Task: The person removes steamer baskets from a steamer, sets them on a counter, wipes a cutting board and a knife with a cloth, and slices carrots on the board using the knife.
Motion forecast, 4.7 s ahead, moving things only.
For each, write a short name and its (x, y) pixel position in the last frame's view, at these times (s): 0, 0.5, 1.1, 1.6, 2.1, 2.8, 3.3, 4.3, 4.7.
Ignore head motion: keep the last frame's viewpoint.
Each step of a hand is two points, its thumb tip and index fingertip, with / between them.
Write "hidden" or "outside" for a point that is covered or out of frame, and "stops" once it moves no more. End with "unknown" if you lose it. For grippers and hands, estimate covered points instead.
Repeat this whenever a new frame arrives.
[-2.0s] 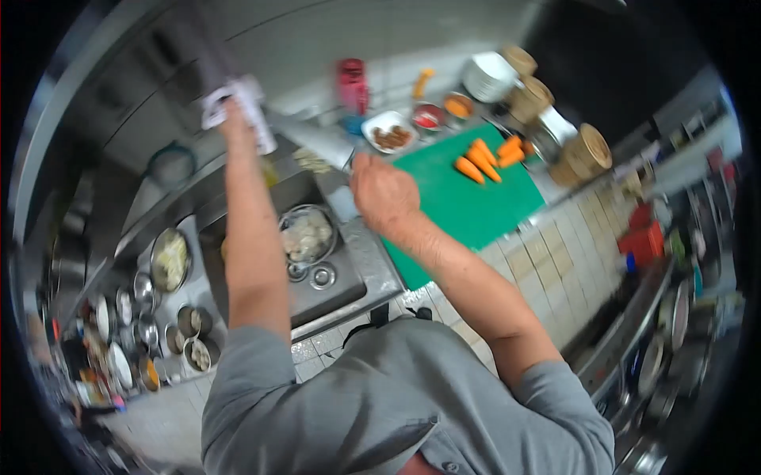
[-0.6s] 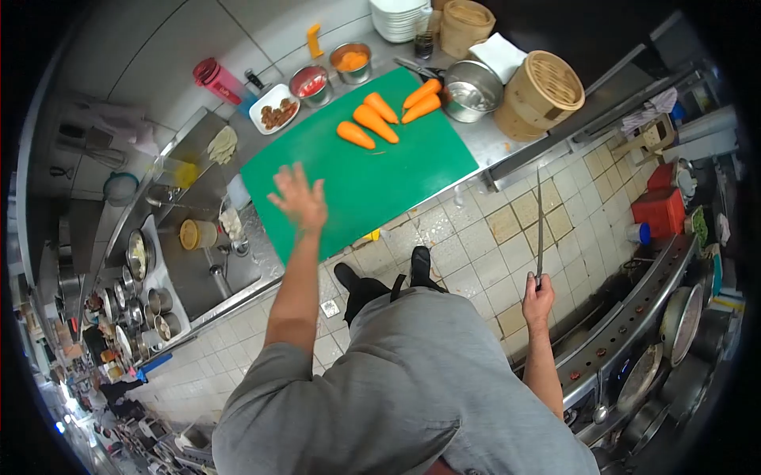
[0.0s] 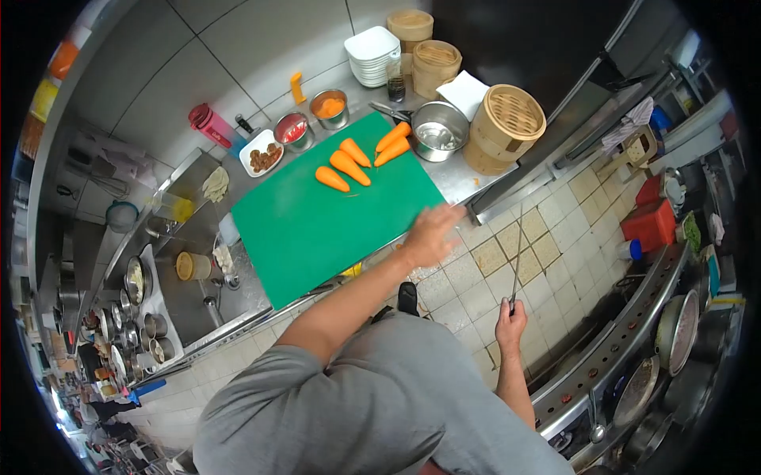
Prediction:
large kitchen knife: (517, 261) (541, 306) (537, 308) (531, 324) (540, 267) (480, 250) (493, 264) (488, 270) (480, 253)
white paper towel: (463, 91) (463, 91) (468, 89) (420, 55) (415, 209) (297, 202) (251, 221) (256, 211) (302, 231)
left hand: (461, 251)/(467, 217) (448, 101)/(458, 91) (453, 89)/(452, 92) (407, 64)/(400, 64) (422, 234)/(421, 226) (298, 223)/(296, 211) (263, 230)/(257, 224) (261, 222)/(259, 211) (303, 257)/(303, 239)
right hand: (505, 299)/(508, 312) (524, 337)/(523, 351) (521, 337)/(520, 350) (514, 344)/(513, 355) (522, 302)/(521, 316) (473, 292)/(480, 307) (482, 306)/(486, 321) (477, 311)/(481, 325) (471, 296)/(475, 309)

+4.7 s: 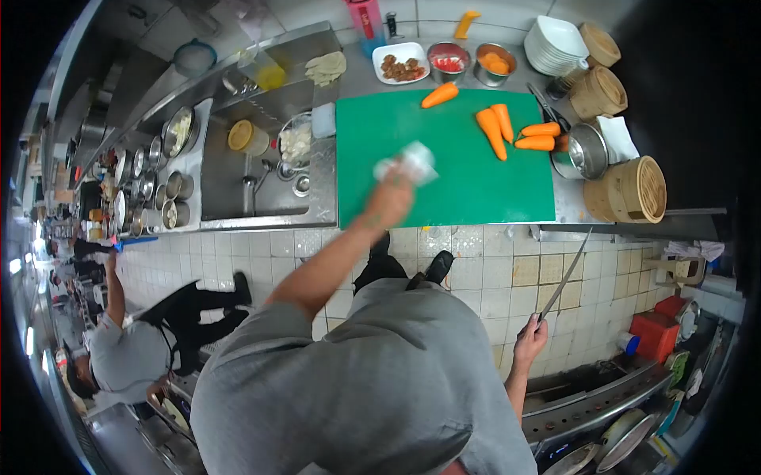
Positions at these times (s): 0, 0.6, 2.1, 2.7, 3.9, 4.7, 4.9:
large kitchen knife: (562, 283) (565, 268) (570, 271) (601, 263) (616, 315) (536, 268) (555, 275)
white paper towel: (411, 164) (340, 112) (332, 219) (562, 233) (592, 322) (515, 201) (512, 127)
left hand: (404, 192)/(413, 174) (346, 139)/(345, 117) (351, 244)/(330, 222) (561, 252)/(579, 233) (602, 333)/(607, 336) (527, 209)/(527, 203) (526, 136)/(527, 133)
right hand: (536, 314)/(531, 327) (541, 302)/(536, 316) (554, 294)/(552, 309) (577, 326)/(583, 325) (575, 360)/(581, 358) (533, 318)/(542, 312) (546, 331)/(553, 329)

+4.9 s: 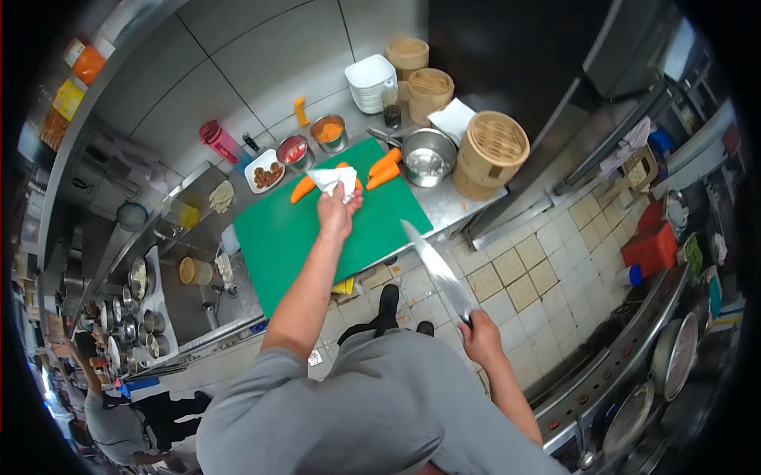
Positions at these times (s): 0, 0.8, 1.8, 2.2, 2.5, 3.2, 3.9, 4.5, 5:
large kitchen knife: (440, 273) (502, 309) (401, 276) (341, 258) (341, 261) (331, 250) (337, 260) stops
white paper towel: (334, 180) (370, 72) (370, 72) (370, 72) (370, 72) hidden hidden hidden hidden
peeled carrot: (302, 188) (308, 184) (302, 247) (309, 248) (303, 245) (316, 241) stops
left hand: (341, 181)/(344, 178) (304, 179)/(303, 172) (297, 258)/(299, 238) (300, 248)/(299, 240) (290, 249)/(286, 241) (314, 248)/(309, 238) (313, 247)/(312, 238) stops
right hand: (462, 325)/(470, 320) (485, 347)/(486, 357) (420, 306)/(420, 309) (356, 284)/(360, 284) (360, 287)/(364, 285) (357, 277)/(360, 270) (362, 290)/(368, 285) (367, 294)/(367, 286) (369, 297)/(369, 289)

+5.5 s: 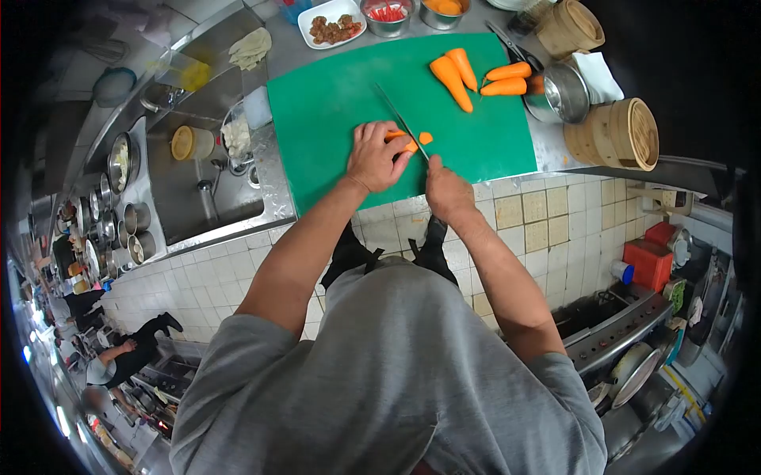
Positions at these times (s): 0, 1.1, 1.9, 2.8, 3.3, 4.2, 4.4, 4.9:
large kitchen knife: (407, 128) (418, 150) (405, 135) (406, 141) (404, 140) (403, 141) (396, 127) (414, 161)
left hand: (408, 156)/(409, 142) (405, 156)/(404, 141) (407, 155)/(404, 140) (404, 156)/(400, 139) (404, 155)/(401, 139) (399, 153)/(397, 137) stops
right hand: (437, 181)/(437, 174) (455, 213)/(455, 200) (439, 185)/(440, 177) (441, 195)/(442, 186) (435, 192)/(435, 182) (434, 194)/(434, 182) (426, 179)/(427, 170) (444, 217)/(446, 204)

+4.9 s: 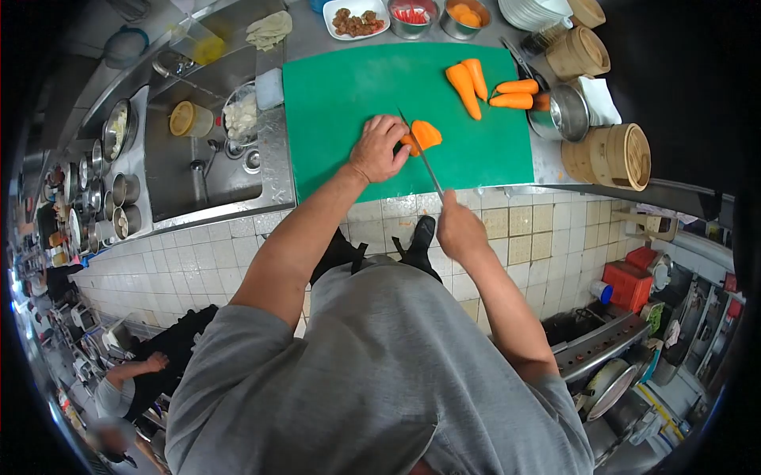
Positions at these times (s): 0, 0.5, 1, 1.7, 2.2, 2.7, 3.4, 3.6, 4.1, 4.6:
large kitchen knife: (423, 158) (415, 141) (414, 142) (425, 165) (400, 122) (417, 151) (405, 129) (413, 144) (398, 118) (413, 150)
right hand: (448, 215)/(450, 203) (439, 195)/(443, 186) (436, 198)/(437, 187) (451, 232)/(452, 219) (424, 176)/(426, 167) (445, 216)/(448, 204) (423, 181)/(428, 173) (438, 205)/(440, 194) (419, 173)/(421, 165) (436, 209)/(441, 200)

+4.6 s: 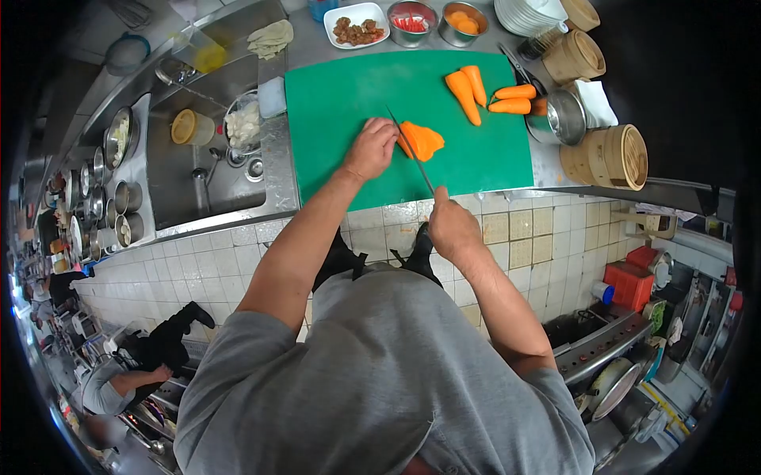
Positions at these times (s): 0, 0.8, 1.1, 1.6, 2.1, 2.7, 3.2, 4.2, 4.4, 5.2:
large kitchen knife: (415, 157) (402, 137) (401, 140) (401, 138) (398, 133) (406, 147) (395, 129) (483, 199) (486, 204) (522, 217)
left hand: (394, 137)/(396, 133) (390, 133)/(391, 130) (389, 133)/(390, 129) (388, 133)/(388, 129) (387, 131)/(388, 127) (386, 132)/(386, 128) (388, 137)/(386, 129) (392, 129)/(400, 110) (391, 123)/(401, 110) (400, 146)/(399, 136)
right hand: (439, 214)/(443, 206) (432, 197)/(433, 188) (427, 196)/(427, 188) (431, 197)/(432, 187) (421, 182)/(422, 175) (434, 202)/(434, 194) (416, 180)/(418, 172) (479, 243)/(486, 246) (482, 249)/(488, 251) (511, 259)/(511, 260)

